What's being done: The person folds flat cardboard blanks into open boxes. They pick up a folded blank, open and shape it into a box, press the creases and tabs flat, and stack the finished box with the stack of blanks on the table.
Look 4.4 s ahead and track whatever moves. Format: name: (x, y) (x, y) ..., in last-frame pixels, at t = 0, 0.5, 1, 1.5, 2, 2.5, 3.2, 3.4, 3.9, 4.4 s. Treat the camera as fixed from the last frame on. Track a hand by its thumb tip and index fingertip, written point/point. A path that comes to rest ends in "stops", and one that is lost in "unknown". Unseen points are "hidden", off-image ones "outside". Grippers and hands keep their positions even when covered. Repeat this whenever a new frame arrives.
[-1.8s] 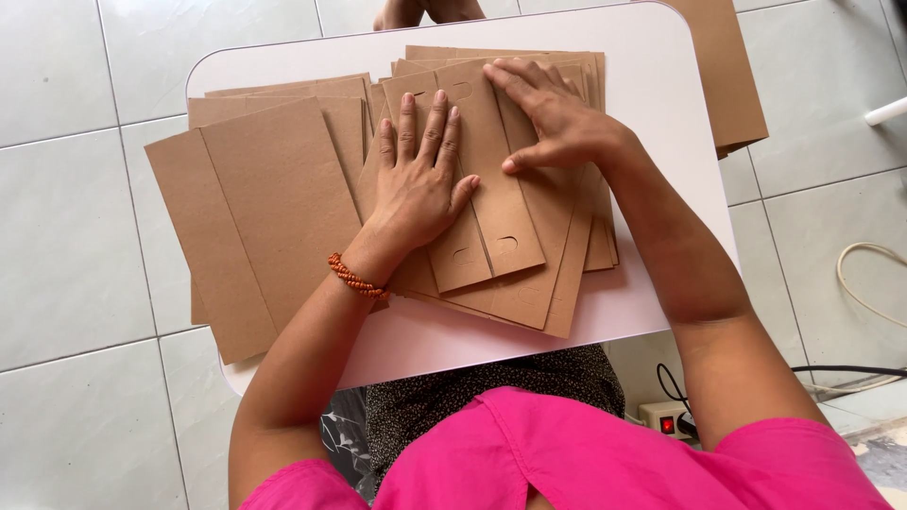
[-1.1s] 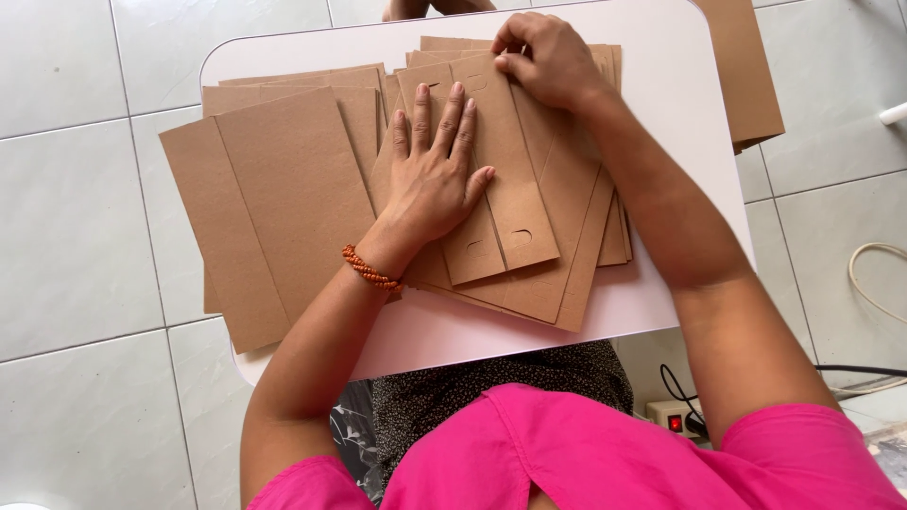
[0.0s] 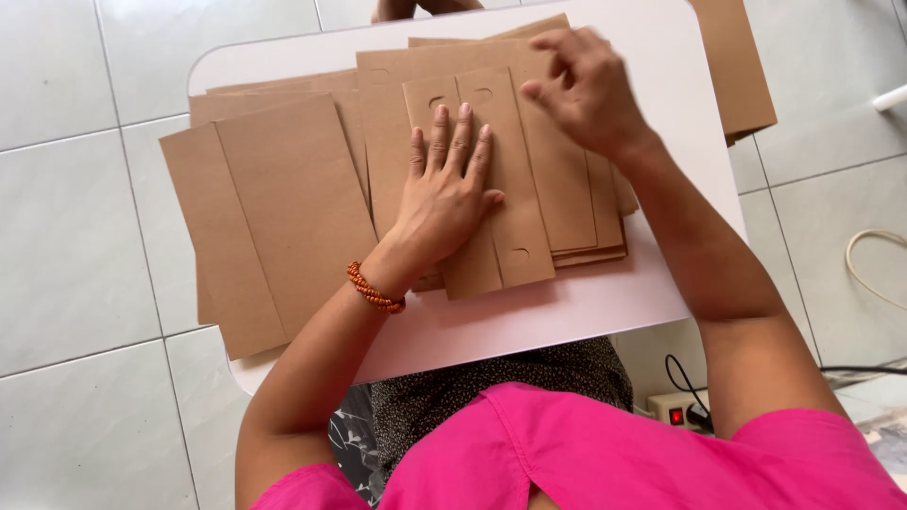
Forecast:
brown cardboard box blank: (479, 181) (468, 167) (471, 159) (468, 154) (457, 112) (460, 123) (450, 103) (447, 103) (439, 105) (431, 98)
left hand: (501, 192)/(484, 129) (534, 281)/(553, 209) (531, 237)/(515, 172) (487, 240)/(467, 151) (525, 208)/(542, 150) (514, 209)/(474, 161) (507, 193)/(482, 184) (520, 201)/(483, 188) (512, 189)/(482, 191) (497, 180)/(481, 191)
right hand: (522, 82)/(533, 46) (484, 107)/(501, 55) (496, 123)/(512, 78) (490, 211)/(527, 199) (528, 135)/(547, 149) (536, 183)/(556, 197) (536, 166)/(551, 183) (529, 165)/(545, 181) (523, 164)/(542, 177) (520, 165)/(544, 172)

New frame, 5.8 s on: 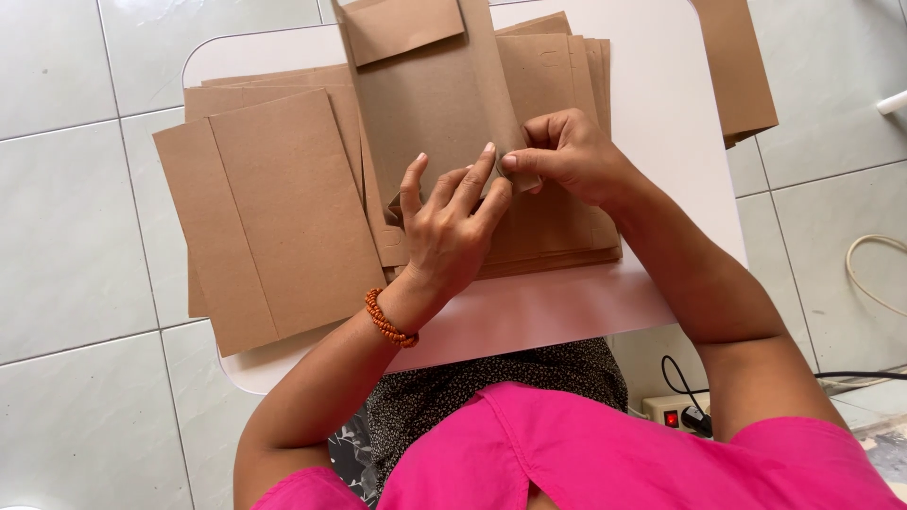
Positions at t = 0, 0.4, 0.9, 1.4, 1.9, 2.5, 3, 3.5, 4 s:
brown cardboard box blank: (429, 102) (420, 102) (419, 104) (416, 101) (409, 97) (426, 108) (420, 114) stops
left hand: (495, 183)/(497, 188) (495, 183)/(495, 188) (492, 183)/(494, 185) (486, 180)/(491, 183) (489, 181)/(493, 187) (492, 178)/(490, 184) (509, 184)/(491, 188) (502, 186)/(493, 163) (492, 185)/(495, 184)
right hand: (506, 163)/(526, 172) (501, 166)/(524, 177) (500, 169)/(525, 180) (496, 157)/(527, 174) (492, 167)/(524, 180) (517, 158)/(520, 168) (515, 168)/(514, 178) (508, 167)/(507, 177) (510, 163)/(505, 175)

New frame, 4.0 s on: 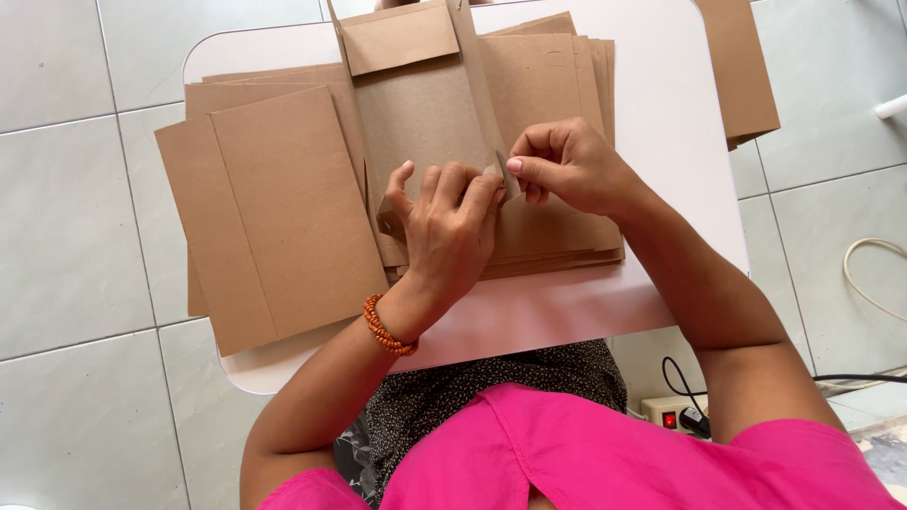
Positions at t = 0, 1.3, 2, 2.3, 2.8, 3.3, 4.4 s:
brown cardboard box blank: (422, 111) (491, 102) (487, 125) (480, 119) (483, 115) (456, 114) (457, 113)
left hand: (497, 184)/(499, 184) (484, 195)/(483, 205) (449, 166)/(473, 146) (528, 222)/(550, 209) (523, 213)/(511, 226) (509, 201)/(500, 217) (519, 209)/(509, 218)
right hand: (515, 163)/(510, 175) (627, 53)/(621, 58) (582, 86)/(599, 66) (566, 127)/(565, 118) (514, 180)/(506, 182) (549, 171)/(544, 168) (533, 191)/(529, 199)

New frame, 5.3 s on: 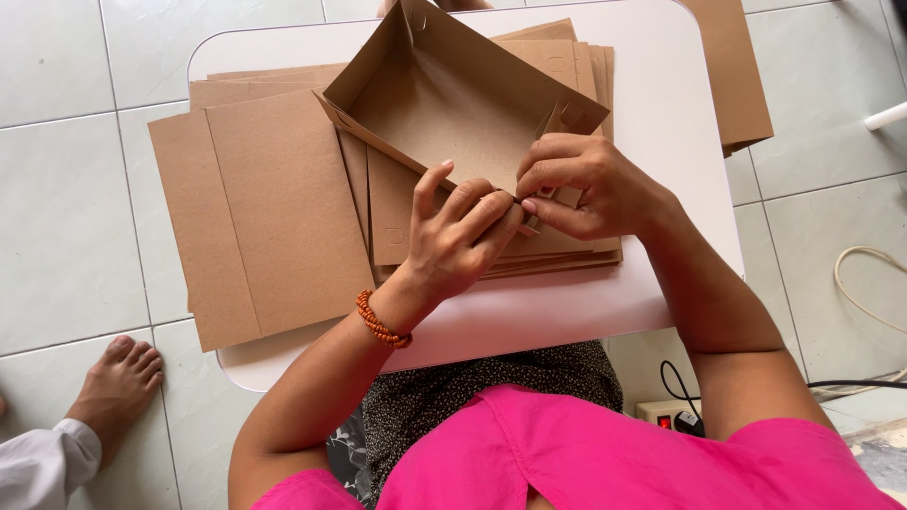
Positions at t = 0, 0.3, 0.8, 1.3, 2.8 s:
left hand: (519, 202)/(513, 216) (510, 205)/(506, 205) (501, 195)/(497, 207) (502, 190)/(492, 211) (527, 230)/(511, 229)
right hand: (523, 197)/(519, 203) (527, 187)/(525, 192) (525, 181)/(525, 187) (518, 185)/(520, 193) (622, 113)/(639, 118)

